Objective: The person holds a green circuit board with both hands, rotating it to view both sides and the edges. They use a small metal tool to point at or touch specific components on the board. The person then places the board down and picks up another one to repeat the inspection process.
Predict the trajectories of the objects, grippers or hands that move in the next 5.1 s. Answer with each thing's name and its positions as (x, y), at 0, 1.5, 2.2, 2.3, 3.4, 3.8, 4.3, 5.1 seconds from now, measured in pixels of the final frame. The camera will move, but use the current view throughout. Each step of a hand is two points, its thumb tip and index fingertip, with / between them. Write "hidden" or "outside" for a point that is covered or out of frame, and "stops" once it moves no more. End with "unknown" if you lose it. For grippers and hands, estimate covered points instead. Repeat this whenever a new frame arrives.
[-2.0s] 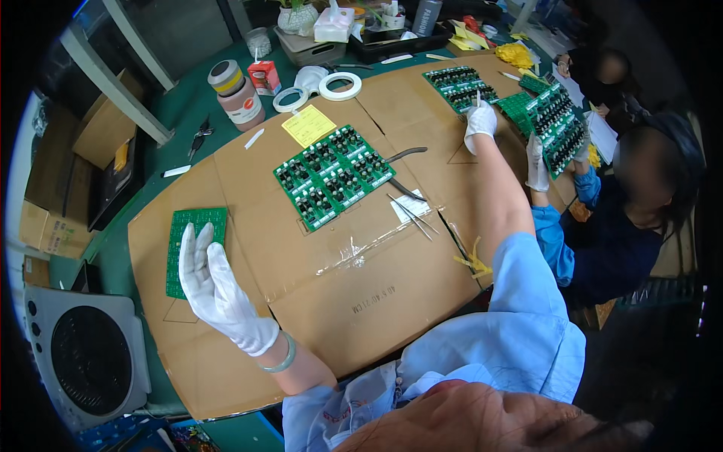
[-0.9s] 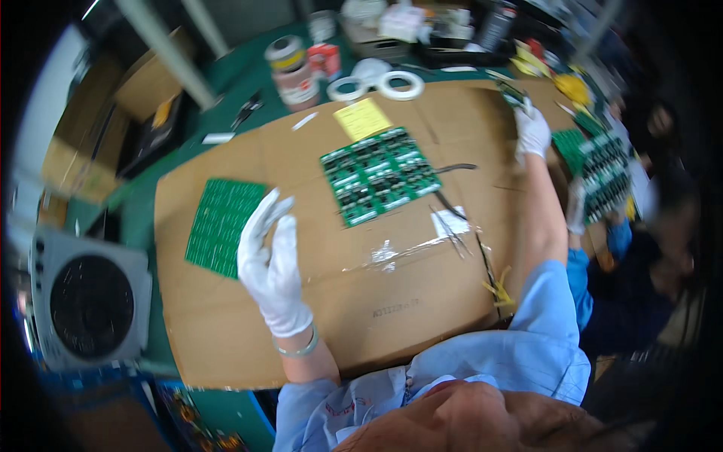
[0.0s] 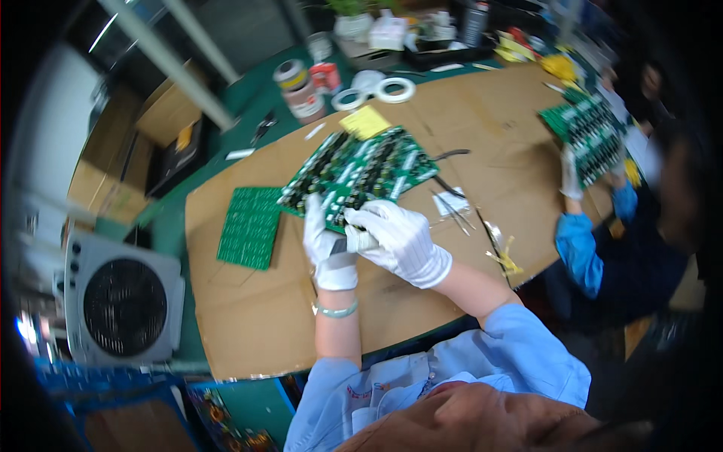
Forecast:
green circuit board with components: (345, 179) (341, 212) (341, 216) (341, 216) (343, 216) (342, 217) (341, 214) (349, 211)
small metal blade tool: (350, 243) (434, 159) (437, 169) (437, 169) (429, 173) (429, 178) (433, 180) (430, 171)
left hand: (307, 200)/(322, 182) (281, 225)/(287, 209) (296, 252)/(290, 243) (297, 252)/(291, 244) (299, 250)/(290, 227) (299, 251)/(290, 228) (297, 254)/(280, 200) (310, 252)/(303, 218)
right hand: (360, 239)/(354, 214) (410, 175)/(412, 174) (416, 186)/(424, 185) (416, 186)/(424, 186) (417, 185)/(433, 180) (419, 189)/(428, 181) (421, 189)/(427, 183) (425, 184)/(423, 169)

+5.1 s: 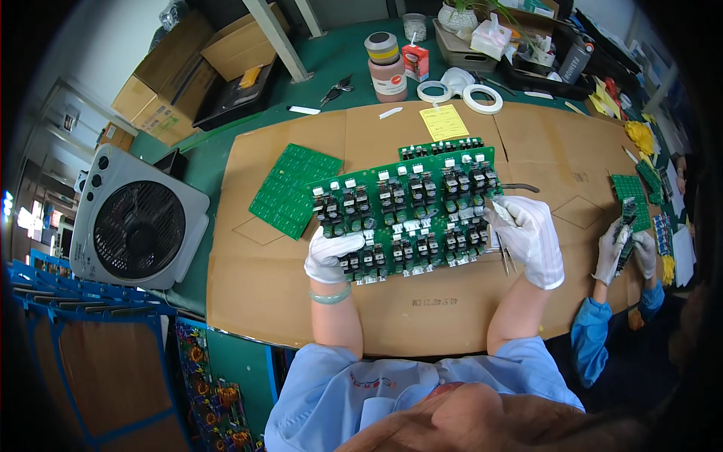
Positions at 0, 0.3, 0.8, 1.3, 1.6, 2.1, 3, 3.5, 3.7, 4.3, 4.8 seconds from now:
green circuit board with components: (408, 220) (415, 219) (422, 215) (429, 212) (431, 213) (430, 213) (429, 212) (424, 212) (420, 212) (413, 210) (408, 207)
small metal blade tool: (500, 210) (503, 207) (504, 200) (502, 194) (501, 193) (506, 193) (507, 193) (508, 196) (513, 197) (512, 200) (521, 199)
left hand: (353, 245)/(357, 208) (365, 253)/(366, 213) (369, 241)/(382, 230) (388, 235)/(392, 201) (392, 236)/(393, 194) (390, 237)/(395, 203) (381, 231)/(392, 215) (379, 241)/(383, 225) (369, 231)/(373, 215) (360, 234)/(364, 230) (347, 234)/(348, 227)
right hand: (490, 220)/(494, 205) (492, 216)/(497, 203) (498, 202)/(500, 201) (496, 197)/(501, 198) (496, 195)/(503, 199) (499, 199)/(505, 200) (500, 201)/(505, 197) (499, 204)/(502, 196) stops

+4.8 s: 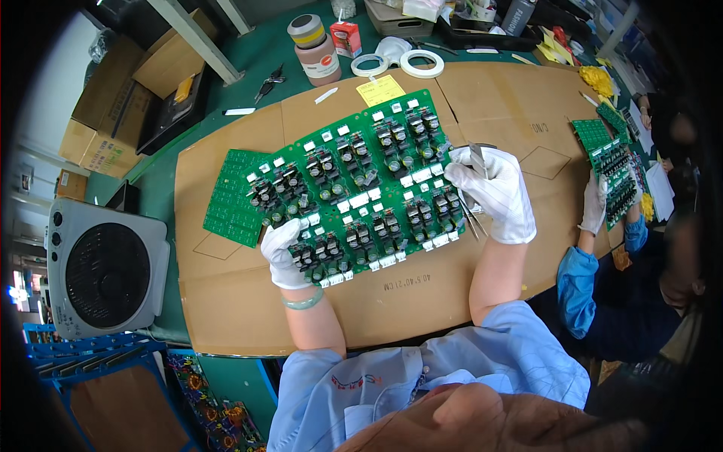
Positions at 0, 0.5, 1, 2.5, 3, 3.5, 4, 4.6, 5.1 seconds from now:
small metal blade tool: (478, 162) (481, 158) (475, 152) (463, 134) (460, 130) (460, 129) (462, 130) (470, 132) (477, 133)
left hand: (301, 232)/(300, 225) (234, 224)/(271, 162) (232, 204)/(269, 161) (232, 216)/(280, 159) (239, 205)/(282, 154) (236, 206)/(286, 153) (236, 204)/(290, 155) (229, 205)/(273, 157) (236, 196)/(283, 153)
right hand: (449, 172)/(451, 170) (447, 170)/(446, 163) (445, 164)/(443, 162) (439, 147)/(442, 143) (438, 144)/(441, 138) (438, 144)/(441, 137) (440, 145)/(442, 138) stops

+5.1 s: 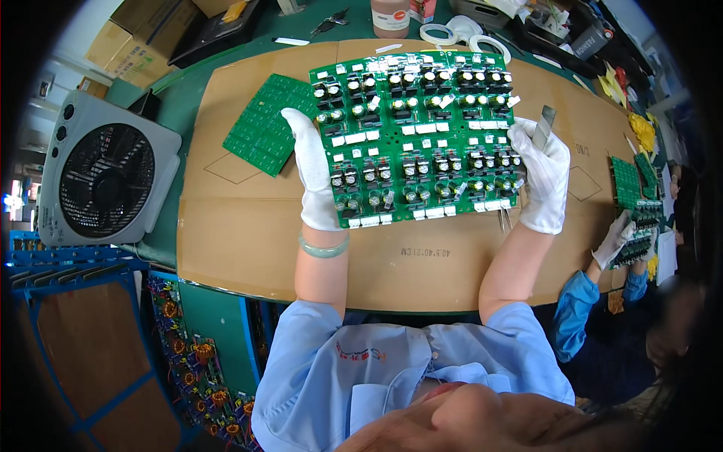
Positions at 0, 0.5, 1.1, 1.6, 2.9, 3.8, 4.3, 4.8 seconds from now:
green circuit board with components: (416, 136) (413, 138) (412, 135) (416, 136) (416, 137) (426, 145) (424, 140) (441, 145)
small metal blade tool: (543, 127) (537, 128) (535, 129) (524, 148) (523, 155) hidden hidden (556, 148)
left hand: (280, 110)/(345, 80) (292, 103)/(338, 83) (297, 105)/(339, 86) (300, 103)/(353, 87) (306, 95)/(358, 84) (306, 103)/(345, 96) (296, 107)/(334, 92) (302, 104)/(358, 85)
right hand: (512, 127)/(506, 122) (507, 128)/(504, 127) (508, 131)/(501, 126) (514, 133)/(501, 114) (507, 141)/(495, 127) (503, 148)/(494, 121) (494, 142)/(486, 118) (514, 152)/(512, 131)

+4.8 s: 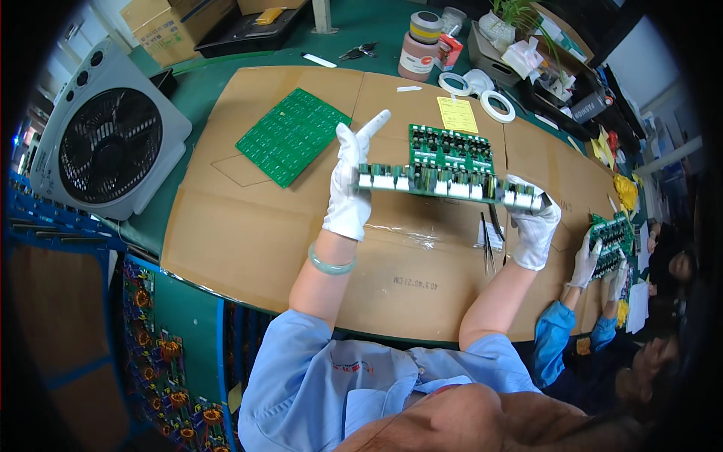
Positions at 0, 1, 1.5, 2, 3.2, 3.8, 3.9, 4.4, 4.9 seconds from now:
green circuit board with components: (450, 186) (451, 194) (447, 181) (451, 185) (455, 190) (425, 163) (387, 131) (225, 119) (324, 116)
small metal blade tool: (546, 201) (557, 201) (523, 188) (523, 183) (517, 180) (536, 187) (567, 193) stops
left hand: (340, 124)/(387, 119) (359, 132)/(394, 135) (328, 126)/(379, 121) (343, 124)/(388, 120) (367, 137)/(405, 125) (330, 128)/(363, 112) (273, 133)/(314, 104) (163, 200)/(171, 165) (203, 147)/(248, 111)
right hand: (509, 201)/(510, 183) (523, 202)/(521, 186) (502, 195)/(502, 176) (506, 196)/(501, 176) (502, 197)/(500, 176) (519, 191)/(521, 165) (546, 185)/(542, 164) (552, 178)/(543, 162) (551, 175)/(535, 160)

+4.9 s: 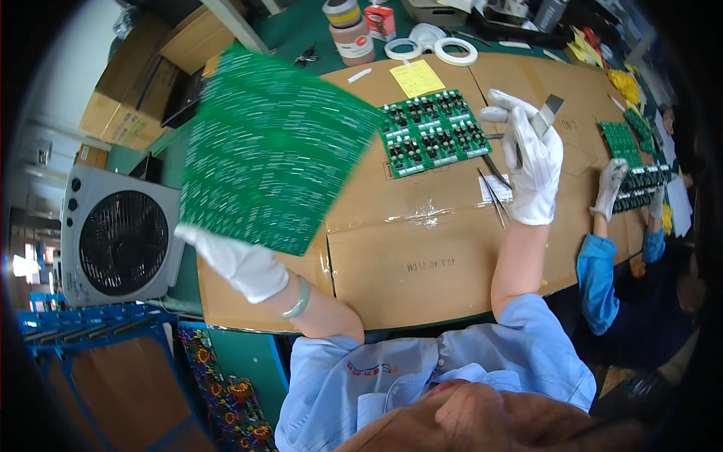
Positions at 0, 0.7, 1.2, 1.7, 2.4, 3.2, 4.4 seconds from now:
green circuit board with components: (269, 153) (413, 161) (408, 165) (397, 173) stops
small metal blade tool: (547, 115) (532, 118) (533, 117) (537, 130) (529, 124) (526, 119) (524, 118)
left hand: (181, 229)/(204, 181) (294, 148)/(341, 125) (289, 155)/(324, 133) (280, 167)/(307, 143) (282, 168)/(308, 144) (281, 178)/(308, 146) (287, 177)/(311, 148)
right hand: (518, 107)/(496, 97) (496, 120)/(485, 103) (495, 119)/(486, 104) (496, 124)/(490, 115) (493, 122)/(484, 115) stops

